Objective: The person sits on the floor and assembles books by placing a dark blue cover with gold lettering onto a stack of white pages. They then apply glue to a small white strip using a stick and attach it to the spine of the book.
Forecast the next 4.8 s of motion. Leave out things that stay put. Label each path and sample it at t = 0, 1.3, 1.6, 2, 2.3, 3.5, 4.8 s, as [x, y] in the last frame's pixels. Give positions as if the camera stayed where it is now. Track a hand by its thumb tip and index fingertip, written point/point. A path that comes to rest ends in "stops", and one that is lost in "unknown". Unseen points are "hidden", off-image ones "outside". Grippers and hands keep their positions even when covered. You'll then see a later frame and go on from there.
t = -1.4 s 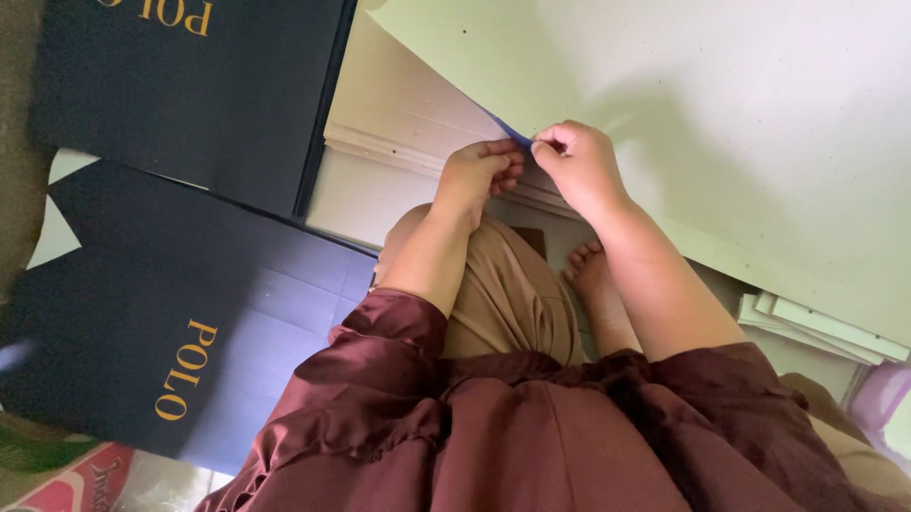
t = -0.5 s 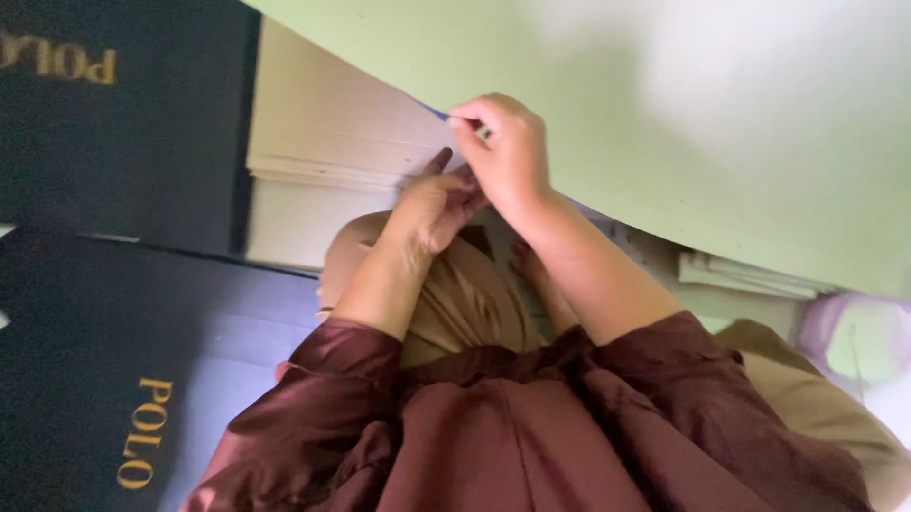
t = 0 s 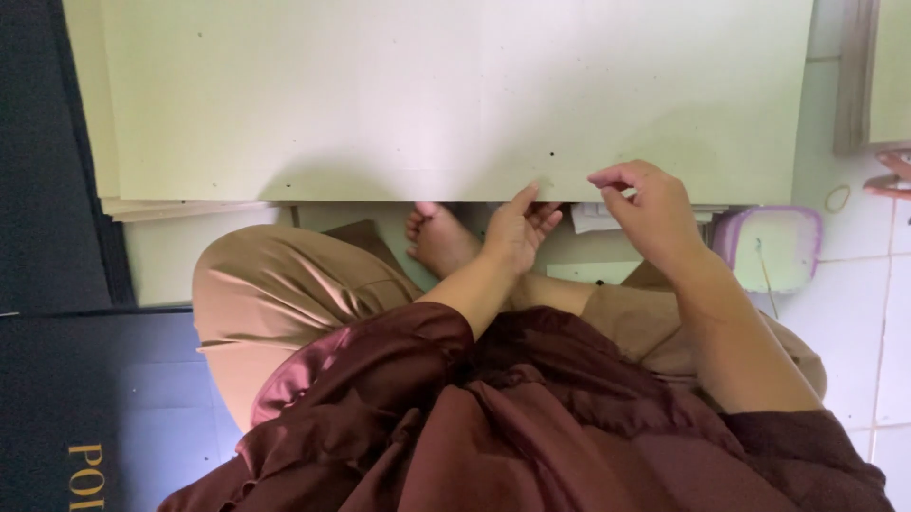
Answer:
large white sheet with dark blue underside: [455, 78] [510, 68] [513, 71] [525, 70] [520, 67] [534, 76] [523, 84]
left hand: [536, 185]/[542, 195] [519, 180]/[522, 199] [528, 175]/[544, 193] [513, 172]/[530, 188] [547, 178]/[560, 191] [600, 197]/[604, 205] [529, 208]/[514, 200]
right hand: [605, 190]/[594, 179] [561, 181]/[558, 179] [564, 179]/[558, 177] [649, 178]/[643, 173] [650, 183]/[650, 184] [614, 195]/[619, 181] [630, 189]/[639, 194]

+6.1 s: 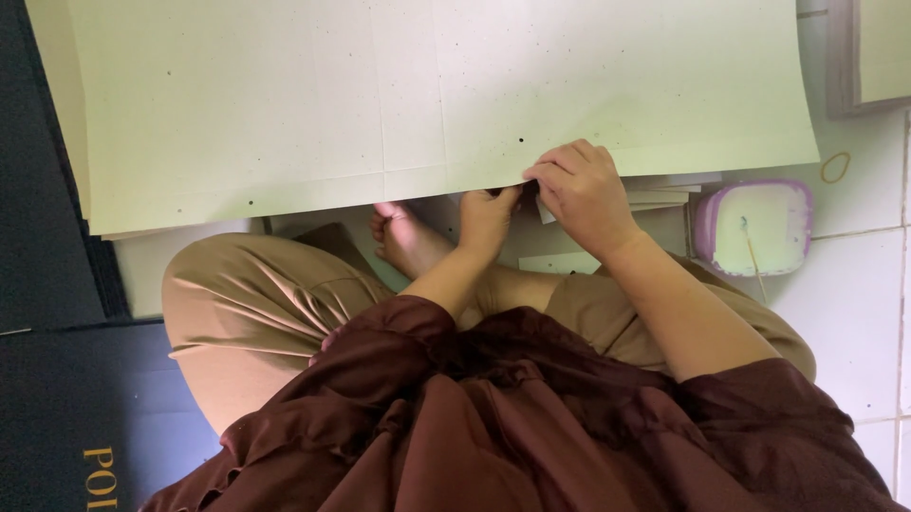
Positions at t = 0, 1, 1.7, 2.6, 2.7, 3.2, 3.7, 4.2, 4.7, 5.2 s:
large white sheet with dark blue underside: [444, 85] [467, 41] stops
bunch of white punched card strips: hidden [597, 180] [593, 211] [586, 213] [585, 214] [580, 215] [574, 214] [592, 184] [606, 171] [606, 171]
left hand: [521, 185]/[521, 195] [533, 205]/[528, 182] [586, 200]/[582, 164] [572, 197]/[574, 168] [570, 197]/[572, 169] [581, 199]/[574, 165] [575, 184]/[569, 161] [546, 161]/[538, 158] [602, 176]/[582, 139] [619, 202]/[609, 165]
right hand: [540, 175]/[537, 178] [606, 200]/[607, 167] [582, 220]/[584, 178] [583, 214]/[581, 181] [584, 211]/[580, 182] [572, 219]/[575, 182] [574, 211]/[580, 176] [686, 139]/[724, 108] [633, 172]/[647, 140] [618, 162]/[622, 139]

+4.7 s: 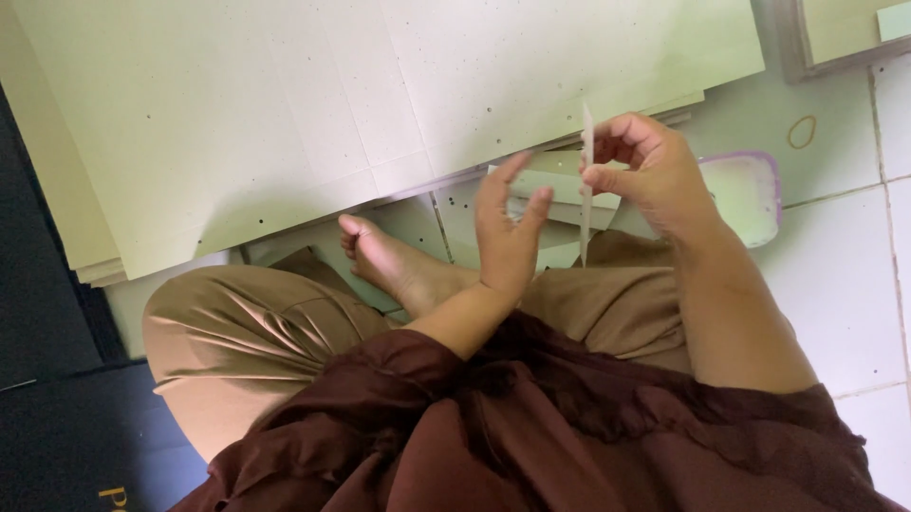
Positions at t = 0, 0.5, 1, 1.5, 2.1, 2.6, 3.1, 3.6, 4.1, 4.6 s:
two-hole card strip, white and grey-brown: hidden [563, 195] [516, 182] [531, 197] [499, 209] [388, 195] [399, 201] [409, 209] [408, 202] [414, 200]
two-hole card strip, grey-brown: hidden [569, 173] [574, 184] [605, 168] stops
thin glue applicator stick with blue tip: [723, 235] [723, 235] [723, 235] [723, 235] [721, 213] [720, 199] [805, 200] [803, 202] [806, 227] [792, 216]
left hand: [545, 186]/[524, 151] [567, 208]/[555, 172] [517, 190]/[516, 171] [524, 232]/[515, 194] [453, 253]/[454, 229] [366, 252]/[364, 231] [372, 254]/[368, 238] [375, 254]/[374, 238] [376, 252]/[373, 232] [381, 253]/[381, 231]
right hand: [575, 178]/[588, 145] [560, 170]/[565, 146] [579, 145]/[580, 148] [612, 143]/[611, 127] [731, 150]/[731, 123] [730, 231]/[713, 203] [833, 199]/[811, 196] [813, 211]/[803, 200] [814, 237]/[807, 223] [811, 237]/[795, 235]

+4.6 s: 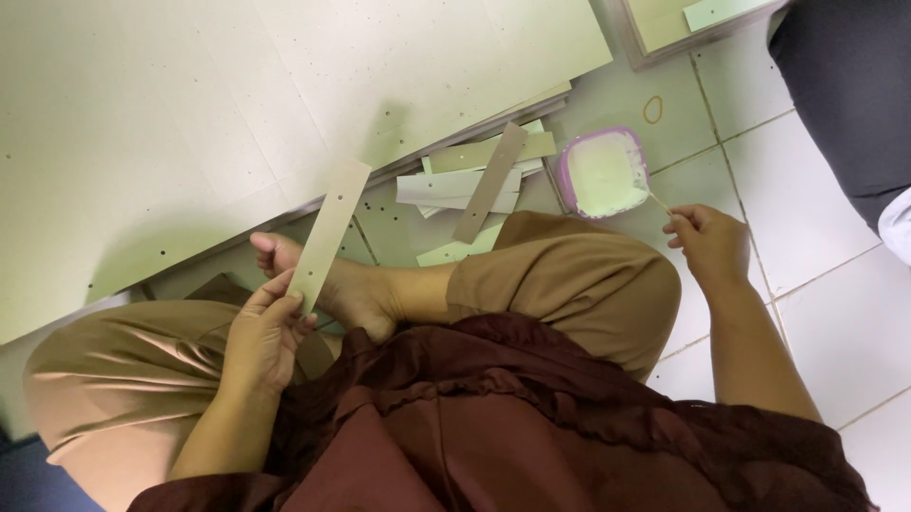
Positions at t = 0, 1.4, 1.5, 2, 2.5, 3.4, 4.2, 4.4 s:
two-hole card strip, white and grey-brown: [329, 236] [436, 155] stops
thin glue applicator stick with blue tip: [660, 203] [492, 166] [497, 158] [485, 164] [448, 182] [462, 160] [468, 178] [443, 195]
left hand: [301, 294]/[298, 271] [392, 189]/[392, 174] stops
right hand: [677, 218]/[667, 219] [500, 194]/[505, 183] [502, 186]/[509, 176] [501, 187]/[502, 177] [469, 200]/[469, 190] [483, 179]/[483, 172] [485, 199]/[487, 194] [462, 210]/[462, 205]

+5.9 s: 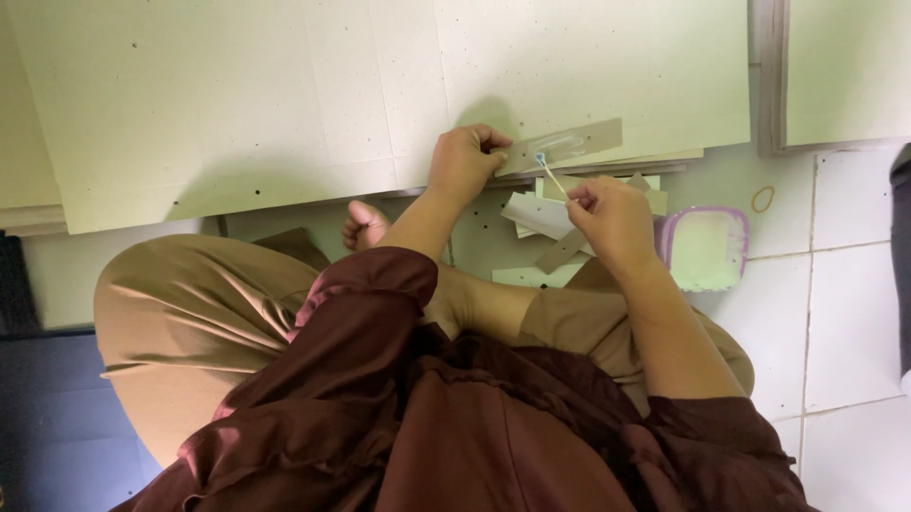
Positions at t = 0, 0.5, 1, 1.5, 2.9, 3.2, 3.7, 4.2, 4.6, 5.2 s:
large white sheet with dark blue underside: [394, 91] [394, 91] [394, 91] [394, 91] [394, 91] [394, 91] [394, 91] [348, 69] [341, 77] [332, 81]
two-hole card strip, white and grey-brown: [557, 146] [557, 145] [558, 147] [565, 124] [425, 282] [429, 234] [413, 185] [335, 175] [326, 184] [324, 187]
thin glue applicator stick with blue tip: [555, 181] [596, 173] [563, 186] [651, 168] [767, 324] [767, 324] hidden hidden hidden hidden
left hand: [503, 161]/[508, 147] [502, 162]/[508, 148] [499, 161]/[507, 147] [498, 143]/[502, 132] [495, 271]/[510, 270] [394, 369]/[379, 369] [165, 235]/[172, 221] [258, 196]/[251, 174] [278, 216]/[263, 191] [274, 221]/[259, 195]
right hand: [571, 202]/[572, 199] [602, 197]/[606, 194] [573, 212]/[572, 204] [653, 201]/[656, 189] [481, 292]/[492, 255] [484, 249]/[486, 213] [459, 212]/[458, 176] [388, 194]/[374, 160] [374, 203]/[363, 170] [372, 204]/[359, 173]

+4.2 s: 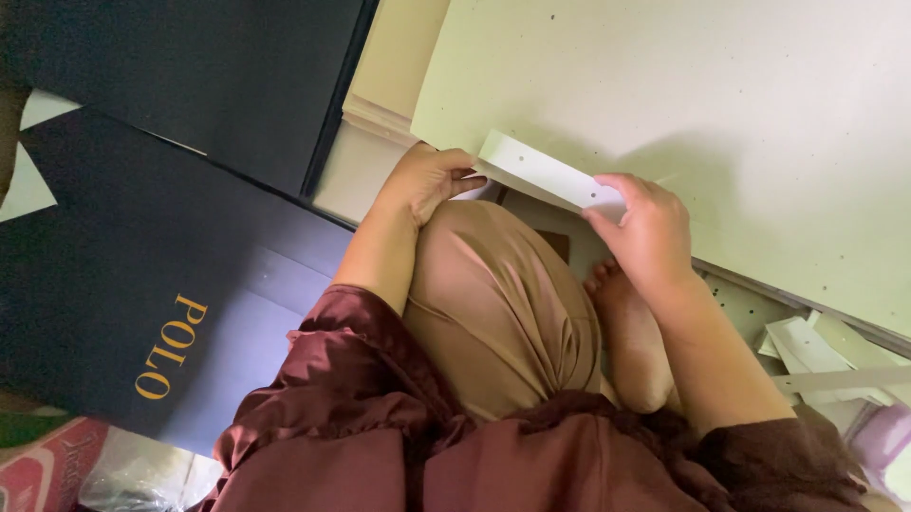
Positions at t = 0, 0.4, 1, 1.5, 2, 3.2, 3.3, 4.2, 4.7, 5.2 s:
large white sheet with dark blue underside: [690, 117] [663, 104] [663, 105] [662, 108] [663, 109] [662, 111] [663, 113] [675, 114] [682, 119] [668, 119]
two-hole card strip, white and grey-brown: [555, 176] [540, 179] [537, 181] [535, 182] [534, 181] [535, 183] [536, 183] [532, 178] [531, 177] [529, 185]
left hand: [480, 161]/[475, 135] [482, 185]/[470, 153] [481, 188]/[470, 156] [481, 184]/[472, 160] [480, 188]/[473, 165] stops
right hand: [590, 217]/[601, 183] [571, 217]/[583, 186] [569, 218]/[577, 187] [568, 219]/[575, 186] [567, 217]/[573, 187] [568, 217]/[574, 187] [568, 218]/[574, 186] [578, 217]/[592, 193] [579, 216]/[589, 193] [563, 197]/[565, 168]

